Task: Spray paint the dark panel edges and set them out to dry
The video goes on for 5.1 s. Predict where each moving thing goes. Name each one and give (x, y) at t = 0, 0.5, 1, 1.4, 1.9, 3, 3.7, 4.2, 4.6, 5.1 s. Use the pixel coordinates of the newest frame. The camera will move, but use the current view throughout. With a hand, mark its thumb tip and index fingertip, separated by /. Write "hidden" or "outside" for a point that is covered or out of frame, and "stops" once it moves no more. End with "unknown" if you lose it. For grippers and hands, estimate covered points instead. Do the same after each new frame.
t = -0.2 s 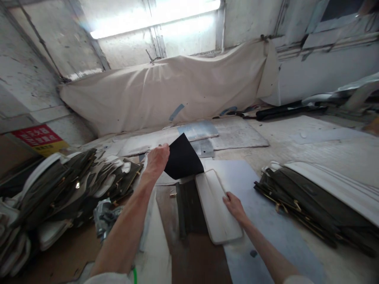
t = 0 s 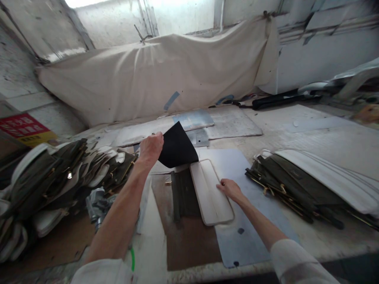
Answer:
black masking sheet with white overspray: (177, 148) (177, 151) (168, 153) (183, 179) (190, 204) (162, 175) (180, 209) (188, 207) stops
dark olive bag panel with cream flap: (201, 193) (202, 196) (202, 196) (204, 200) (210, 195) (202, 198) (207, 200) (207, 193) stops
left hand: (162, 137)/(160, 141) (161, 142)/(160, 145) (148, 140)/(149, 143) (172, 195)/(176, 196) (196, 247)/(194, 249) (135, 177)/(140, 176) (183, 249)/(180, 253) (202, 252)/(198, 254) (188, 249)/(194, 249) (194, 248)/(194, 240)
right hand: (217, 185)/(220, 187) (208, 187)/(210, 176) (213, 189)/(211, 189) (212, 188)/(212, 189) (214, 191)/(211, 191) (217, 190)/(214, 190) (216, 189)/(214, 190) (204, 195)/(203, 191) (212, 194)/(207, 186) (213, 197)/(209, 187)

